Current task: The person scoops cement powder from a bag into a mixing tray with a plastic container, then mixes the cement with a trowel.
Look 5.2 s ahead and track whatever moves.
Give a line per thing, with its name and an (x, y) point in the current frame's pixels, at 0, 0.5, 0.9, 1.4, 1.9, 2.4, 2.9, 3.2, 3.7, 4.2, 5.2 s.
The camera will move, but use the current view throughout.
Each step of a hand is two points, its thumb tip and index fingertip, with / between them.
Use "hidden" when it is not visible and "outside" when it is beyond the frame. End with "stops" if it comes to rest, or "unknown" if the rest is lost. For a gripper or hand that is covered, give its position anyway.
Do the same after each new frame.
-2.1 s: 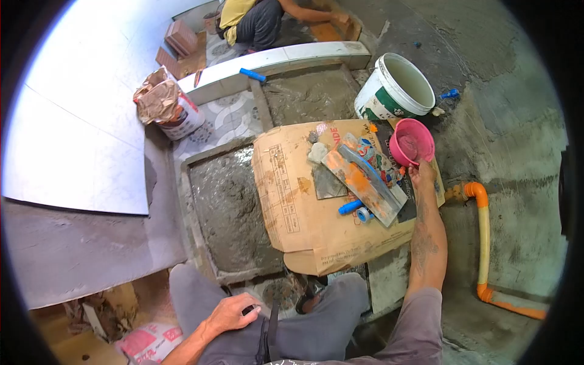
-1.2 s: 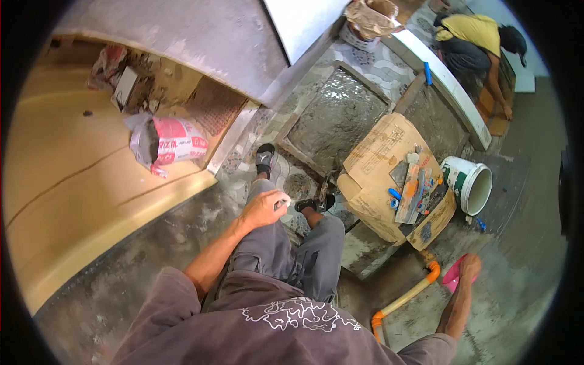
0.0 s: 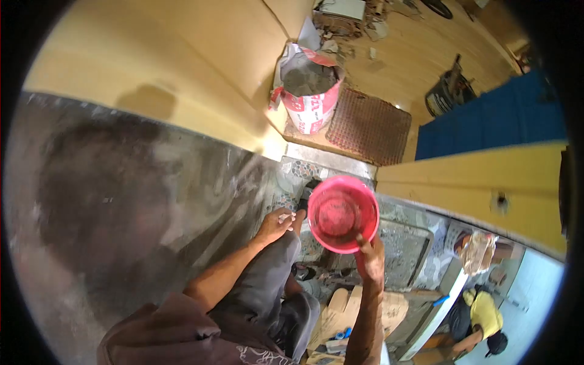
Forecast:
pink plastic container: (342, 214) (302, 66) (309, 64) (311, 70) (310, 82) (306, 84) (304, 79) (316, 79) (317, 79) (303, 71) (307, 84)
left hand: (292, 218)/(293, 214) (303, 131)/(300, 131) (300, 74)/(295, 61) (303, 74)/(305, 59) (302, 87)/(306, 73) (297, 90)/(302, 78) (291, 83)/(296, 83) (306, 79)/(309, 72) (285, 100)/(286, 105) (280, 94)/(279, 91) (283, 93)/(285, 93)
right hand: (360, 236)/(360, 223) (307, 74)/(314, 55) (319, 69)/(310, 57) (322, 81)/(308, 60) (321, 90)/(311, 69) (316, 92)/(309, 71) (310, 87)/(307, 72) (315, 85)/(313, 78) (317, 78)/(321, 76) (303, 82)/(313, 64) (315, 86)/(312, 83)

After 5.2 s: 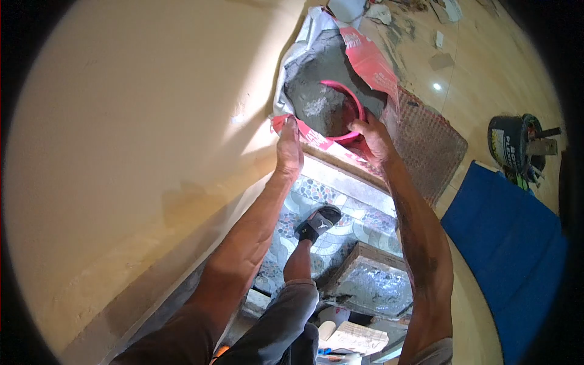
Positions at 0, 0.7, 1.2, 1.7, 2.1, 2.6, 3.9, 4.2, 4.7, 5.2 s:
pink plastic container: (338, 110) (358, 110) (414, 219) (378, 325) (376, 318) (406, 318) (374, 316) (377, 315) (367, 310) (361, 305)
left hand: (290, 120)/(296, 112) (346, 279)/(347, 260) (333, 309)/(340, 292) (330, 327)/(338, 316) (334, 327)/(338, 316) (337, 324)/(340, 312) (391, 315)/(400, 307) (387, 317)/(392, 299) (374, 312)/(384, 299) (372, 325)/(391, 316)
right hand: (351, 123)/(349, 105) (380, 135)/(375, 118) (414, 250)/(417, 220) (369, 340)/(379, 327) (375, 320)/(381, 324) (397, 317)/(408, 325) (362, 310)/(370, 323) (364, 308)/(372, 320) (354, 317)/(354, 307) (350, 311)/(351, 304)

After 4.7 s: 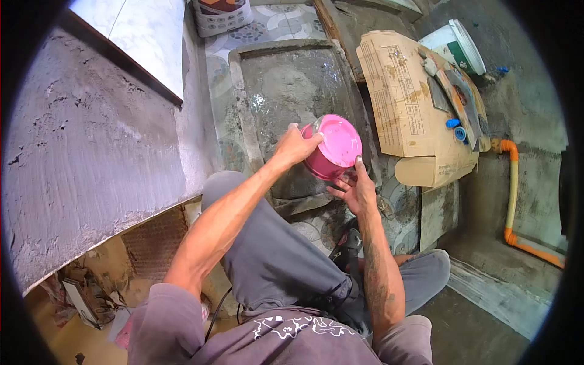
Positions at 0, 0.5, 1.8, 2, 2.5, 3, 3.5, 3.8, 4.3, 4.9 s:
pink plastic container: (331, 146) (327, 166) (304, 187) (306, 187) (309, 190) (310, 190) (313, 189) (359, 141) (482, 88) (480, 91)
left hand: (321, 137)/(293, 130) (339, 129)/(302, 100) (354, 140)/(329, 104) (354, 137)/(331, 101) (358, 139)/(341, 99) (358, 141)/(341, 101) (351, 121)/(332, 87) (274, 73)/(254, 56) (266, 110)/(253, 87) (341, 195)/(343, 169)
right hand: (355, 162)/(343, 168) (345, 185)/(339, 180) (318, 203)/(315, 203) (322, 202)/(318, 202) (325, 205)/(320, 202) (326, 206)/(320, 202) (327, 207)/(327, 201) (367, 180)/(393, 157) (477, 113)/(502, 109) (482, 95)/(490, 88)

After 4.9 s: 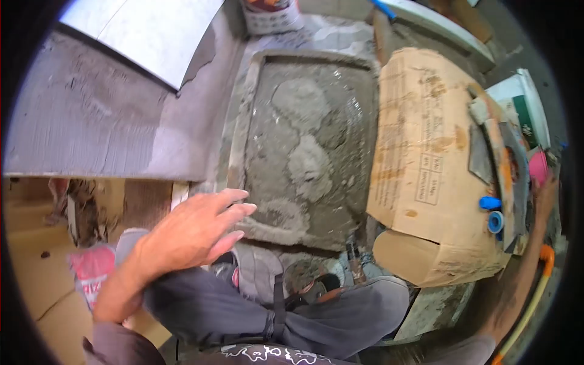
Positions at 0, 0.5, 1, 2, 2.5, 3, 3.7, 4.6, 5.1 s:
cement-covered pointed trowel: (353, 253) (353, 231) (366, 232) (323, 150) (315, 100) (331, 116) (342, 101) (337, 134) (337, 135)
left hand: (235, 238)/(250, 208) (244, 149)/(249, 135) (227, 128)/(226, 125) (213, 147)/(218, 142) (216, 142)/(221, 138) (229, 127)/(230, 118) (236, 136)/(236, 131) (240, 137)/(238, 134) (239, 138)/(237, 135)
right hand: (540, 175)/(551, 167) (333, 255)/(344, 241) (347, 255)/(364, 246) (314, 183)/(322, 174) (304, 119)/(315, 115) (325, 136)/(340, 132) (324, 117)/(336, 116) (316, 112)/(319, 134) (325, 140)/(345, 145)

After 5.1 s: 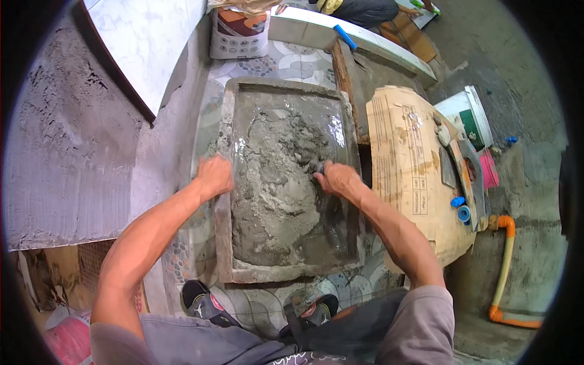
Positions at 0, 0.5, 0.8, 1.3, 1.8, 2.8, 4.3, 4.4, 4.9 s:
cement-covered pointed trowel: (314, 165) (311, 156) (305, 166) (292, 157) (292, 137) (296, 166) (317, 159) (312, 162) (320, 160)
left hand: (225, 176)/(220, 174) (224, 178)/(221, 174) (224, 177)/(220, 175) (223, 179)/(221, 175) (224, 180)/(223, 175) (221, 181)/(222, 175) (226, 182)/(225, 175) (224, 183)/(224, 174) (322, 206)/(319, 194)
right hand: (317, 173)/(332, 175) (311, 164)/(323, 168) (308, 177)/(325, 177) (295, 159)/(306, 170) (303, 138)/(318, 163) (295, 168)/(312, 177) (343, 181)/(346, 173) (338, 181)/(339, 175) (325, 184)/(331, 178)

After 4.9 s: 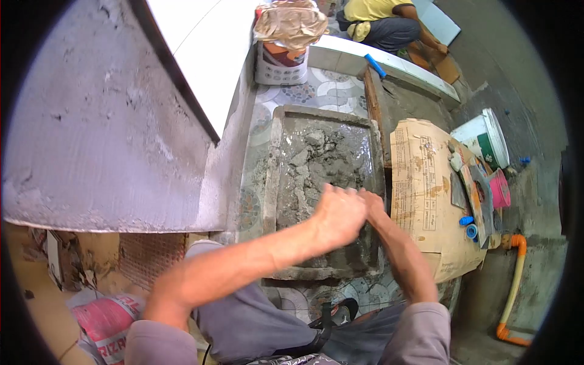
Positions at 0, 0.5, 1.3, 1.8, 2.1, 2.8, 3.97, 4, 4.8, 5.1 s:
cement-covered pointed trowel: (351, 182) (342, 209) (355, 195) (350, 246) (339, 214) (336, 258) (334, 192) (333, 196) (339, 204) (355, 203)
left hand: (349, 218)/(348, 209) (387, 265)/(401, 251) (380, 286)/(401, 270) (373, 289)/(397, 273) (373, 294)/(398, 281) (363, 309)/(384, 300) (373, 286)/(398, 273) (373, 285)/(399, 271) (377, 284)/(404, 271) (380, 283)/(405, 271)
right hand: (354, 202)/(360, 197) (344, 228)/(352, 224) (352, 224)/(362, 219) (341, 255)/(355, 253) (332, 244)/(344, 240) (326, 268)/(338, 269) (331, 217)/(341, 210) (329, 221)/(339, 213) (328, 229)/(339, 225) (349, 230)/(360, 223)

